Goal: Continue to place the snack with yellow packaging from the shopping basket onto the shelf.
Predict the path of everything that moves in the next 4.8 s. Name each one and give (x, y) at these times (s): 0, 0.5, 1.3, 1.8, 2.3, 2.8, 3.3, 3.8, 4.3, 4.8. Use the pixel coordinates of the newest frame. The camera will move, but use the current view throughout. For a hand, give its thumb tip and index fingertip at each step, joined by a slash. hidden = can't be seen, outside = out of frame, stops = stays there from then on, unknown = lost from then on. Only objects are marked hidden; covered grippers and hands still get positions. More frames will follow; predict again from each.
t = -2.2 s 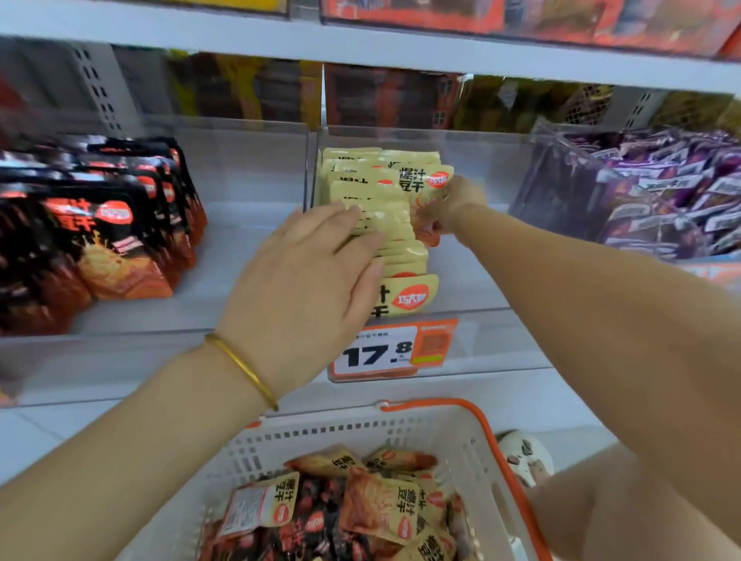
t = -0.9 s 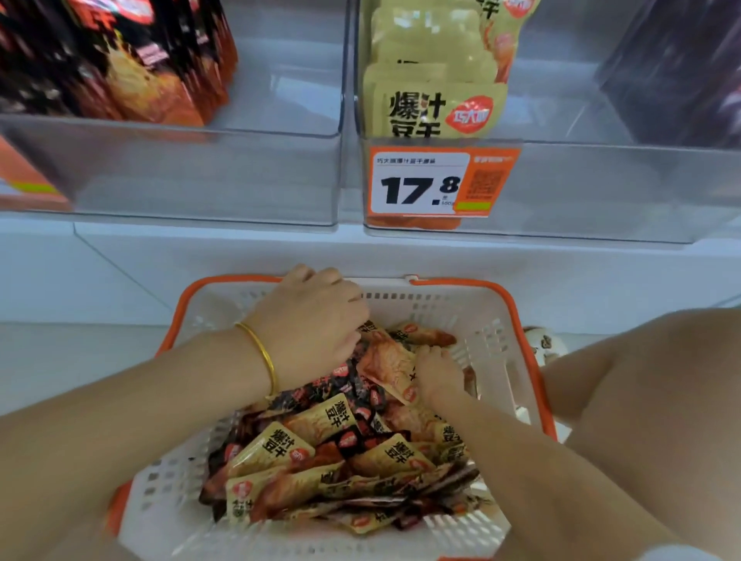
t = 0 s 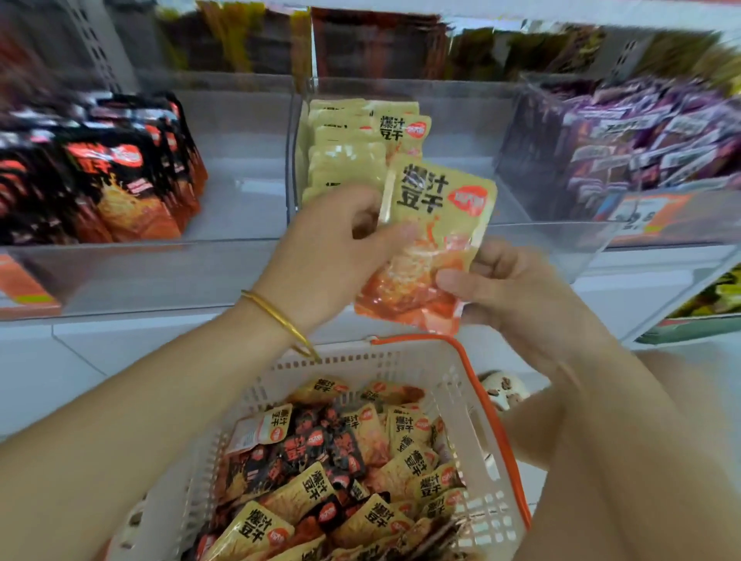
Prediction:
yellow snack packet: (426, 243) (415, 153) (402, 149) (401, 143) (401, 143) (401, 143) (401, 143) (401, 143) hidden hidden
yellow snack packet: (408, 430) (408, 430) (408, 430) (408, 430) (403, 431) (381, 406) (427, 239) (417, 163) (413, 151) (405, 156)
left hand: (416, 222)/(405, 225) (352, 190)/(346, 172) (351, 189)/(346, 171) (357, 317)/(371, 306) (323, 388)/(325, 390) (359, 388)/(358, 379) (414, 226)/(405, 223) (362, 198)/(349, 178) stops
right hand: (439, 284)/(420, 267) (412, 172)/(427, 159) (411, 171)/(414, 168) (394, 329)/(390, 326) (414, 461)/(413, 438) (387, 376)/(390, 373) (442, 279)/(426, 262) (416, 185)/(429, 174) (410, 163)/(424, 160) (413, 173)/(434, 168)

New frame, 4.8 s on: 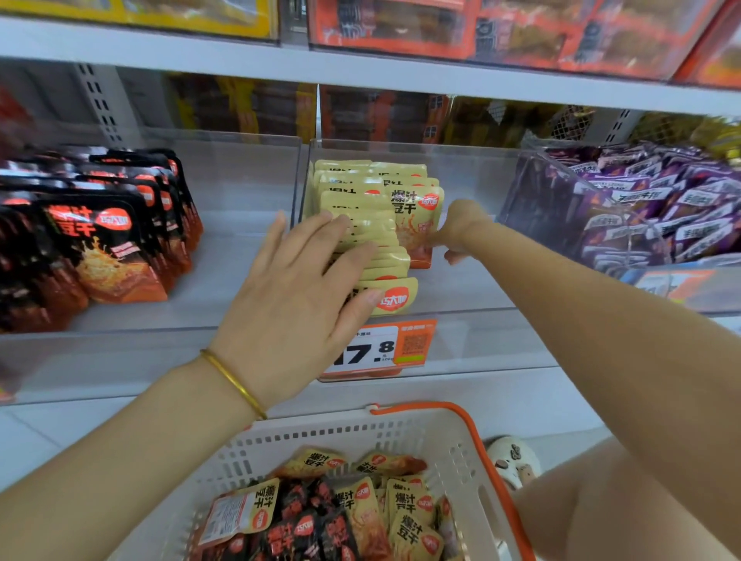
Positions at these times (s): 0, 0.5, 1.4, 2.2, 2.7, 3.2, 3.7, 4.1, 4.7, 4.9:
yellow snack packet: (415, 221) (419, 240) (419, 240) hidden hidden hidden hidden hidden hidden hidden
yellow snack packet: (409, 500) (397, 506) (433, 423) (417, 223) (417, 228) (417, 228) (417, 228) (417, 228) (417, 228) hidden
yellow snack packet: (413, 540) (413, 540) (413, 540) (413, 540) (413, 540) (409, 551) (425, 537) (418, 450) (497, 219) (432, 234)
left hand: (376, 285)/(361, 254) (368, 506)/(359, 482) (446, 450)/(417, 416) (377, 285)/(371, 251) (385, 309)/(388, 274) (344, 515)/(343, 503) (363, 497)/(380, 465) (432, 436)/(415, 413) (401, 298)/(385, 258) (394, 285)/(380, 248)
right hand: (421, 237)/(444, 234) (416, 515)/(419, 514) (457, 453)/(436, 422) (420, 224)/(436, 224) (446, 214)/(466, 206) (419, 543)/(418, 531) (425, 503)/(420, 499) (441, 438)/(439, 422) (491, 230)/(492, 211) (432, 253)/(436, 236)

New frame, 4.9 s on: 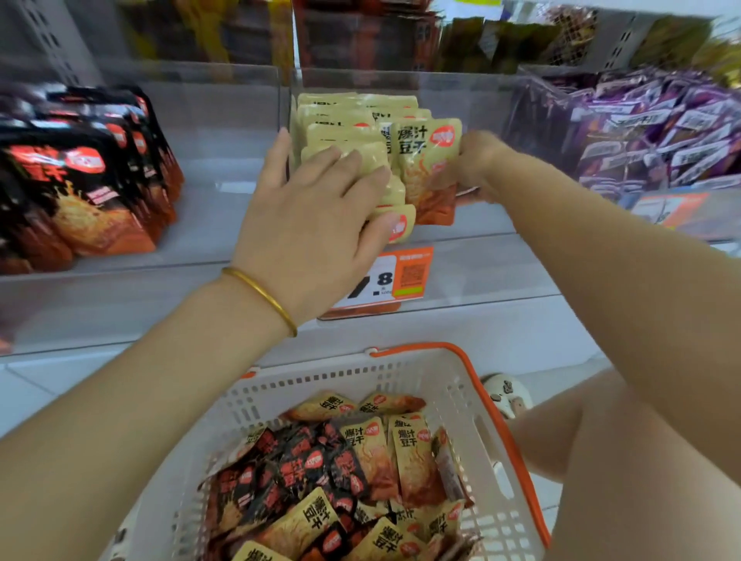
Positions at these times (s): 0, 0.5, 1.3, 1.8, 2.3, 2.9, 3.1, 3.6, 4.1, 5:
yellow snack packet: (426, 169) (411, 165) (414, 177) (414, 177) (414, 177) hidden hidden hidden hidden hidden
yellow snack packet: hidden hidden hidden (424, 489) (437, 387) (426, 182) (414, 174) (414, 167) (421, 177) (421, 177)
left hand: (391, 212)/(373, 179) (391, 211)/(371, 181) (361, 426)/(363, 419) (374, 433)/(374, 425) (424, 377)/(417, 378) (375, 223)/(353, 189) (377, 224)/(358, 187) (376, 224)/(356, 186) (418, 333)/(419, 311) (418, 427)/(398, 419)
right hand: (426, 190)/(429, 173) (400, 191)/(412, 190) (455, 519)/(442, 489) (454, 494)/(447, 493) (466, 358)/(464, 354) (433, 213)/(429, 198) (414, 200)/(427, 188) (404, 209)/(414, 200) (454, 215)/(484, 188) (426, 404)/(430, 404)

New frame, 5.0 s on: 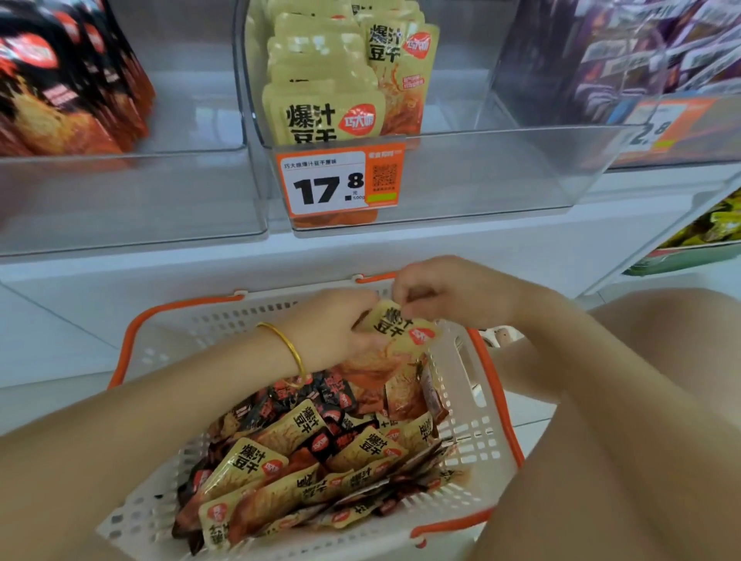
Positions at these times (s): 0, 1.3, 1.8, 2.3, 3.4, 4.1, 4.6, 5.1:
yellow snack packet: (386, 344) (397, 72) (397, 81) (397, 81) (397, 81) hidden hidden hidden
yellow snack packet: hidden hidden (404, 427) (410, 449) (473, 45) (401, 76) stops
left hand: (392, 333)/(373, 327) (331, 119)/(316, 76) (368, 262)/(382, 252) (361, 315)/(363, 312) (314, 55)/(326, 45) (330, 104)/(326, 77) (344, 136)/(356, 104) (346, 324)/(341, 321)
right hand: (400, 312)/(403, 311) (394, 118)/(409, 107) (406, 306)/(405, 302) (420, 431)/(421, 428) (480, 62)/(461, 57) (398, 103)/(414, 101) (435, 65)/(466, 39) (419, 418)/(415, 403)

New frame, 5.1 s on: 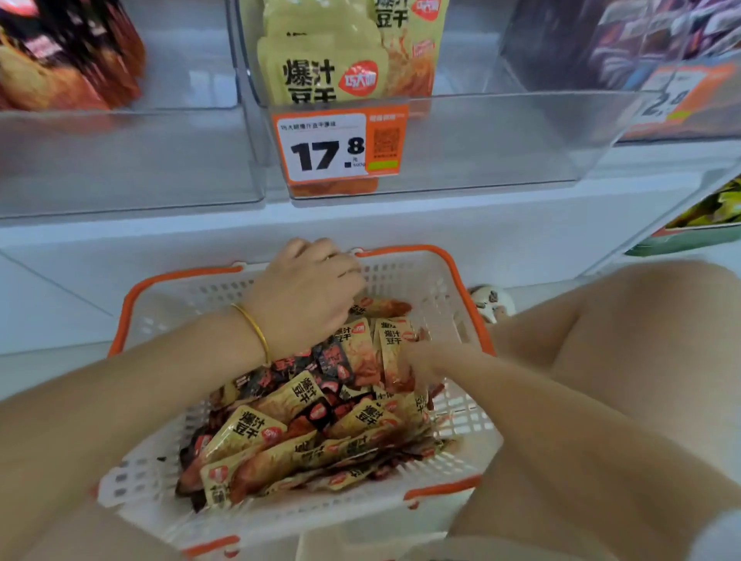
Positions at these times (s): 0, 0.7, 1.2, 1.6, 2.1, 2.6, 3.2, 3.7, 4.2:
yellow snack packet: (408, 405) (407, 388) (394, 282) (487, 15) (409, 44) stops
yellow snack packet: hidden hidden (404, 368) (404, 368) (404, 368) (404, 368) (397, 360) (410, 383) (394, 244)
left hand: (344, 296)/(340, 294) (355, 298)/(355, 290) (390, 274)/(383, 263) (381, 66)/(377, 41) (340, 99)/(333, 39) (342, 115)/(352, 59) (342, 273)/(341, 269) (343, 285)/(343, 283) (401, 232)/(396, 215)
right hand: (415, 391)/(411, 377) (415, 359)/(418, 370) (415, 212)/(412, 228) (507, 18)/(508, 11) (414, 61)/(434, 49) (440, 43)/(473, 28) (418, 359)/(403, 334) (419, 361)/(413, 362) (418, 218)/(420, 212)

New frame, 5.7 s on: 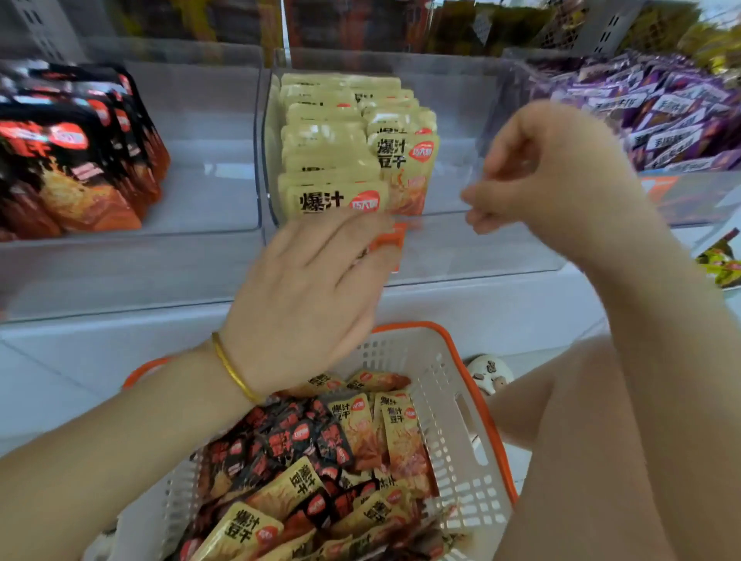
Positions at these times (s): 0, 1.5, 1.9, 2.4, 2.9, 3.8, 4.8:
yellow snack packet: hidden (432, 304) (422, 161) (406, 168) (418, 195) (418, 195) hidden
yellow snack packet: (358, 428) (358, 428) (358, 428) (358, 428) (358, 428) (367, 385) (411, 171)
left hand: (368, 269)/(382, 241) (426, 270)/(418, 248) (408, 170)/(373, 136) (400, 171)/(374, 137) (362, 367)/(366, 356) (366, 379)/(363, 372) (390, 200)/(361, 175)
right hand: (459, 187)/(488, 166) (438, 324)/(442, 306) (414, 182)/(421, 163) (400, 186)/(420, 178) (396, 344)/(400, 348) (373, 387)/(362, 381) (416, 186)/(430, 176)

